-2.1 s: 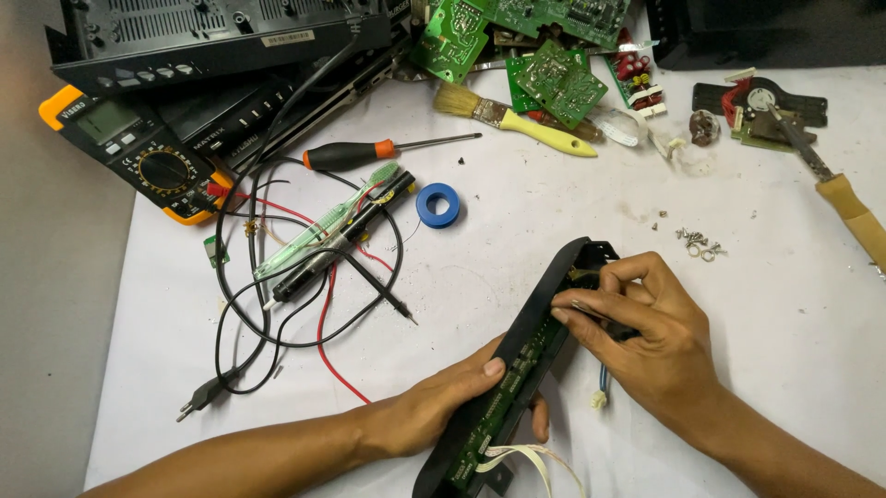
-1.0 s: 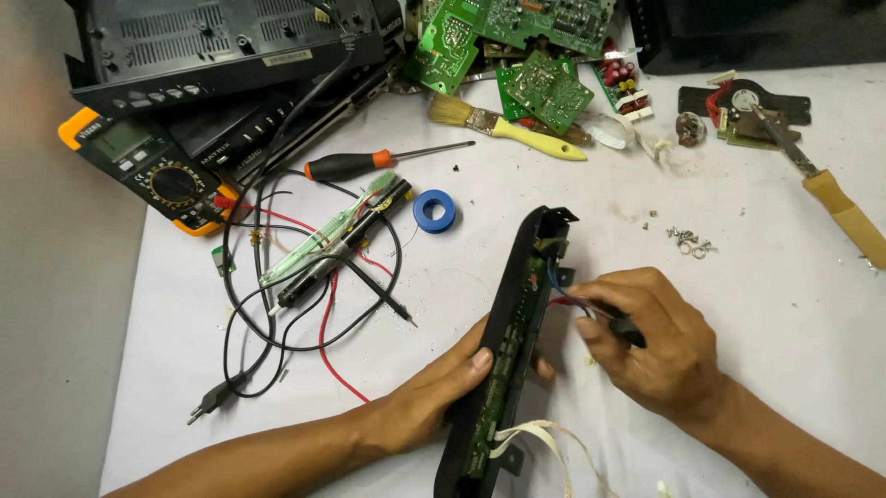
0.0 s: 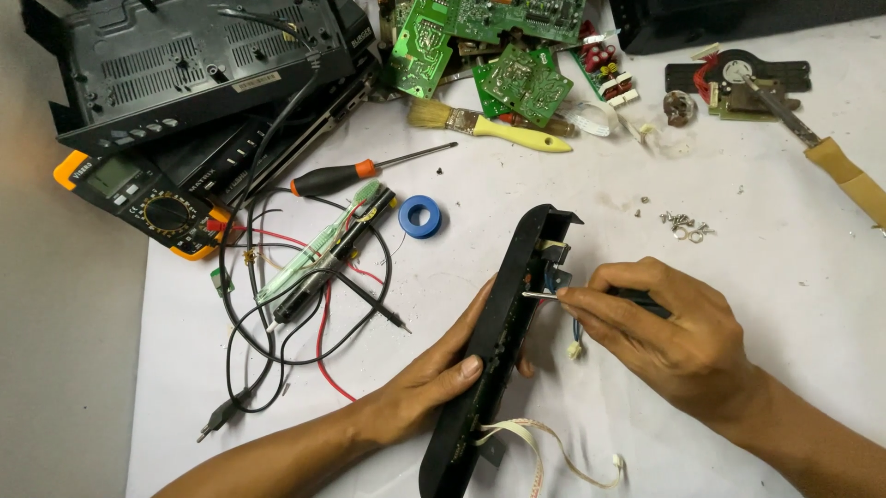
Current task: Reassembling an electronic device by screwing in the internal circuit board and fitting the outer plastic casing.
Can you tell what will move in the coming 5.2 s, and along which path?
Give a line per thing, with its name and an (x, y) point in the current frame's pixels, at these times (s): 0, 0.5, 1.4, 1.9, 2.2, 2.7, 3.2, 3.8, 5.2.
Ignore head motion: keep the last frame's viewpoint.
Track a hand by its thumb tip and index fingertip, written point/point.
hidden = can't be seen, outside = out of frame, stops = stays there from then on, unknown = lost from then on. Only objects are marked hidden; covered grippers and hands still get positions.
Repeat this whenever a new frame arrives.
black front panel with circuit board: (496, 351) (495, 350) (497, 354) (499, 349) (497, 347) (501, 352) (502, 354) (500, 353) (513, 361)
small black-handled screwdriver: (609, 296) (617, 293) (605, 318) (604, 315) (596, 307) (595, 304) (600, 306) (584, 318) (566, 330)
left hand: (478, 362)/(505, 274) (478, 361)/(503, 275) (485, 364)/(506, 280) (492, 378)/(493, 284) (495, 382)/(493, 281) (500, 390)/(492, 288) (500, 395)/(497, 291) (499, 388)/(491, 287) (506, 416)/(510, 303)
right hand: (577, 304)/(567, 287) (579, 300)/(574, 284) (588, 305)/(563, 299) (582, 325)/(592, 269) (571, 324)/(579, 289) (584, 310)/(587, 297) (592, 307)/(584, 290) (565, 319)/(574, 295) (567, 328)/(575, 350)

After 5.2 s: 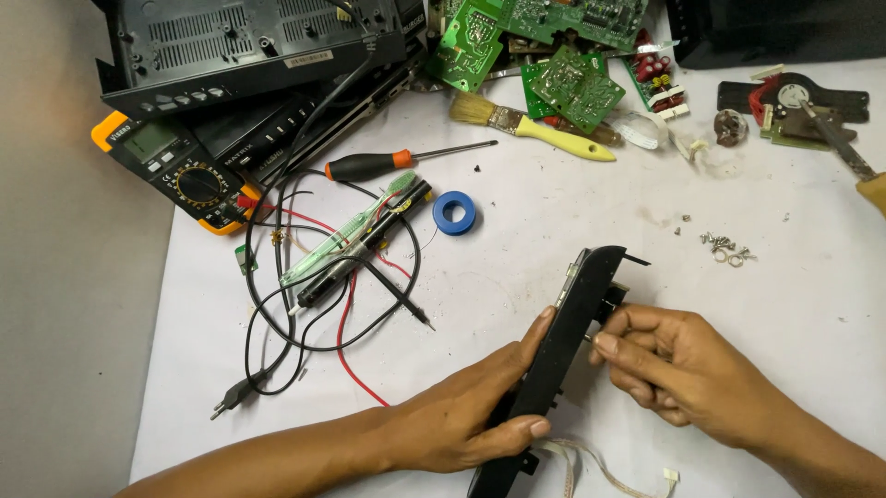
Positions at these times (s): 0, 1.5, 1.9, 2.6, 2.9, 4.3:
black front panel with circuit board: (552, 371) (557, 377) (555, 376) (558, 380) (559, 382) (492, 320)
small black-handled screwdriver: (598, 343) (646, 367) (640, 373) (628, 386) (647, 372) (674, 297)
left hand: (542, 426)/(552, 311) (545, 435)/(558, 319) (544, 434)/(554, 319) (546, 442)/(562, 323) (546, 446)/(563, 326) (471, 317)/(495, 261)
right hand: (600, 341)/(605, 364) (598, 354)/(594, 359) (595, 353)/(606, 345) (599, 358)/(603, 360) (599, 359)/(601, 401) (653, 301)/(658, 299)

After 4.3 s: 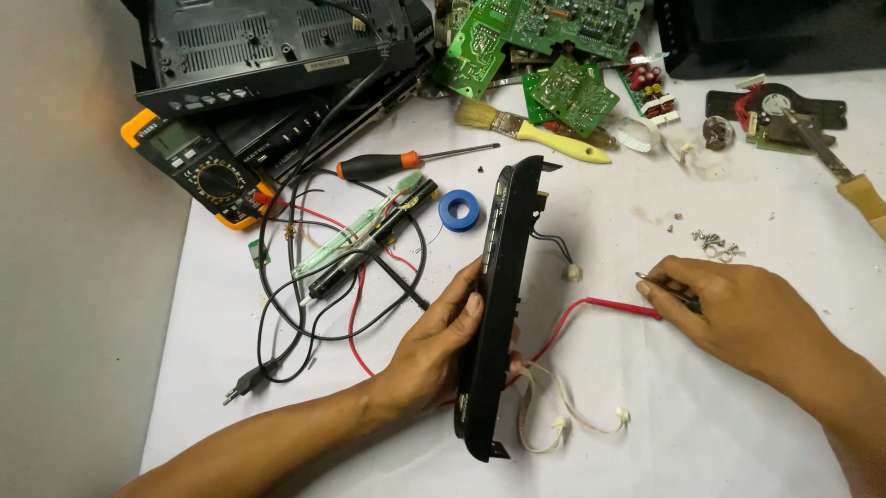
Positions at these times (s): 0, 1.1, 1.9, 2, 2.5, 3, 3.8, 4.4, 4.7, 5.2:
black front panel with circuit board: (498, 307) (581, 268) (559, 287) (559, 286) (558, 292) (561, 295) (552, 300) (547, 302) (545, 305) (555, 300)
small black-handled screwdriver: (670, 290) hidden hidden hidden hidden hidden (646, 271) (648, 271) (646, 275) (641, 276)
left hand: (479, 302)/(501, 253) (405, 265)/(379, 207) (462, 285)/(442, 244) (460, 288)/(441, 243) (462, 289)/(437, 255) (472, 296)/(441, 257) (488, 305)/(429, 252) (493, 307)/(430, 246) (496, 312)/(425, 251) (482, 299)/(434, 246)
right hand: (650, 294)/(655, 293) (692, 346)/(679, 268) (639, 311)/(628, 269) (640, 312)/(629, 271) (639, 321)/(633, 275) (642, 325)/(636, 278) (631, 339)/(628, 287) (626, 342)/(624, 293) (623, 348)/(625, 295) (633, 342)/(635, 289)

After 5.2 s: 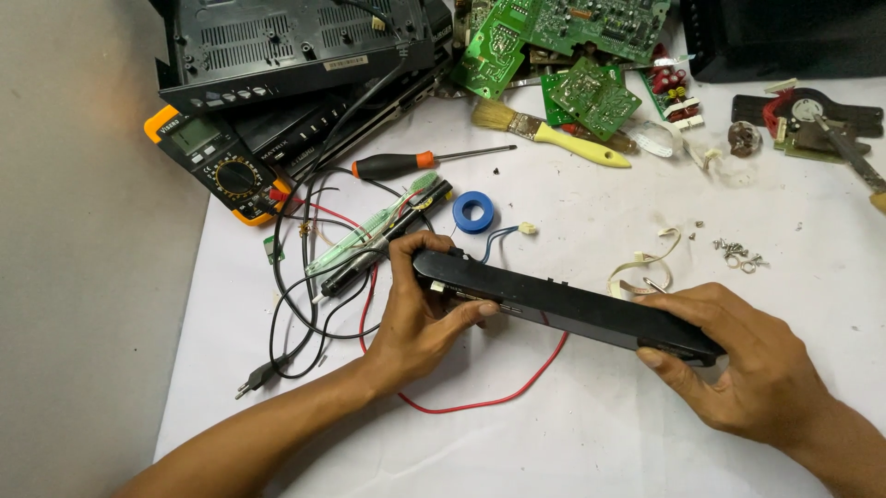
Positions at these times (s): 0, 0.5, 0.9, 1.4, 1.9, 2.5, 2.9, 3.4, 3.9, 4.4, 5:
black front panel with circuit board: (565, 307) (573, 304) (583, 298) (587, 300) (589, 299) (589, 299) (583, 301) (579, 303) (572, 300) (580, 308) (560, 327)
left hand: (491, 304)/(443, 249) (469, 289)/(450, 253) (458, 278)/(462, 228) (457, 282)/(462, 243) (455, 281)/(462, 239) (459, 285)/(463, 241) (454, 279)/(457, 246) (452, 279)/(454, 248) (449, 272)/(451, 243) (450, 282)/(452, 244) (269, 95)/(282, 100)
right hand: (644, 353)/(647, 299) (652, 347)/(651, 297) (665, 339)/(665, 290) (672, 346)/(671, 292) (673, 344)/(673, 290) (668, 347)/(673, 291) (659, 349)/(664, 291) (658, 353)/(661, 293) (649, 351)/(656, 296) (655, 359)/(663, 298) (677, 351)/(667, 353)

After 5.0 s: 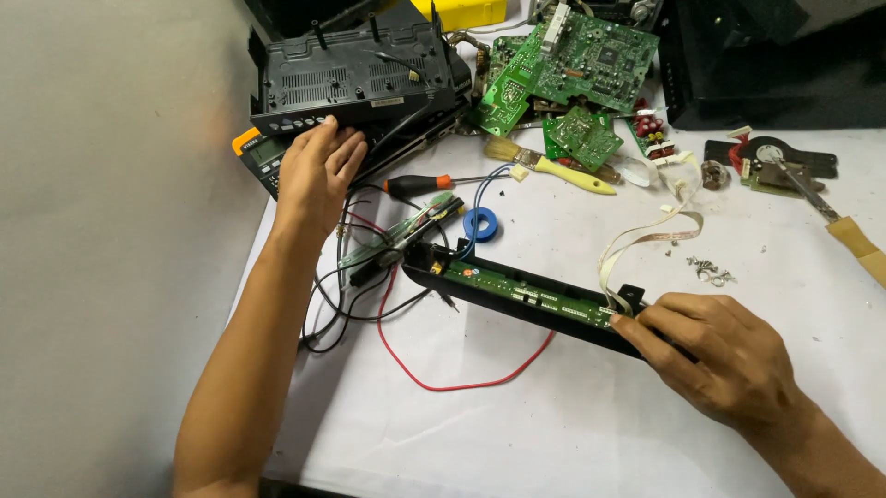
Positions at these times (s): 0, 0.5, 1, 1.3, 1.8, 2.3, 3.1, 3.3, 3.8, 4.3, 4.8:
black front panel with circuit board: (537, 302) (539, 325) (532, 317) (539, 316) (558, 325) (554, 318) (631, 279) (617, 279) (605, 279) (612, 270) (616, 269)
small black-handled screwdriver: hidden hidden hidden hidden (661, 330) (629, 266) stops
black vented plastic casing base: (354, 75) (356, 77) (347, 59) (376, 81) (411, 149) (389, 172) (433, 208) (481, 245) (502, 265) stops
left hand: (328, 118)/(335, 125) (319, 86)/(317, 101) (300, 91)/(309, 106) (296, 83)/(307, 120) (334, 127)/(345, 156) (312, 148)/(330, 170) (355, 177)/(362, 167) (409, 205)/(430, 203) (436, 223)/(450, 228) stops
right hand: (631, 324)/(619, 320) (617, 328)/(600, 327) (597, 346)/(591, 305) (630, 322)/(598, 302) (647, 316)/(607, 287) (542, 351)/(549, 299) (651, 300)/(647, 269) (634, 301)/(635, 266) (630, 301)/(624, 259) (630, 299)/(634, 248) (629, 298)/(639, 242)

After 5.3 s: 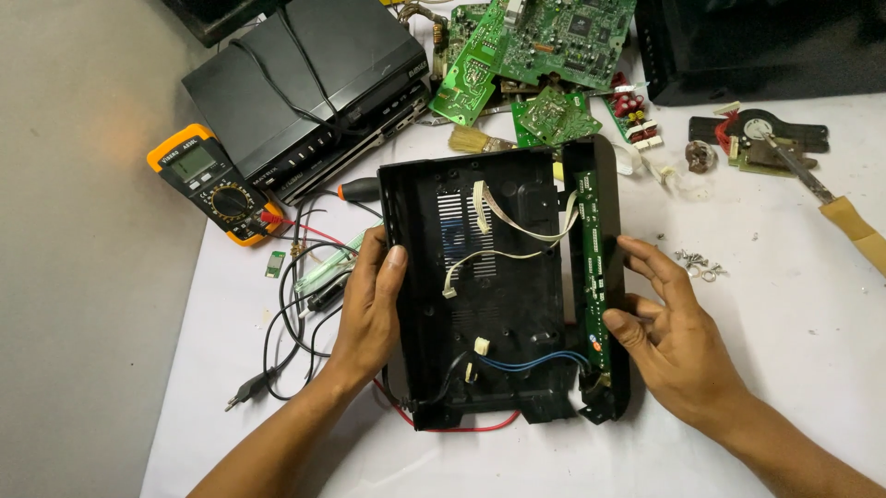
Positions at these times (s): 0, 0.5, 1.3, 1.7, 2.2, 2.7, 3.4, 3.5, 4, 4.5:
black front panel with circuit board: (602, 277) (596, 282) (600, 283) (600, 282) (594, 287) (590, 290) (597, 297) (607, 300) (626, 316) (626, 318)
black vented plastic casing base: (478, 288) (476, 291) (477, 291) (477, 292) (481, 292) (481, 295) (488, 301) (491, 301) (506, 311) (507, 314)
left hand: (396, 249)/(411, 250) (398, 248)/(416, 243) (397, 247)/(416, 243) (398, 247)/(416, 241) (402, 250)/(421, 242) (399, 250)/(422, 230) (397, 258)/(421, 233) (399, 268)/(423, 246) (409, 287)/(433, 255) (413, 285)/(437, 261)
right hand: (609, 314)/(627, 242) (597, 330)/(627, 240) (600, 332)/(622, 242) (599, 331)/(620, 241) (590, 338)/(617, 249) (583, 340)/(614, 254) (598, 332)/(617, 246) (605, 335)/(626, 248) (607, 351)/(647, 252) (609, 349)/(648, 249)

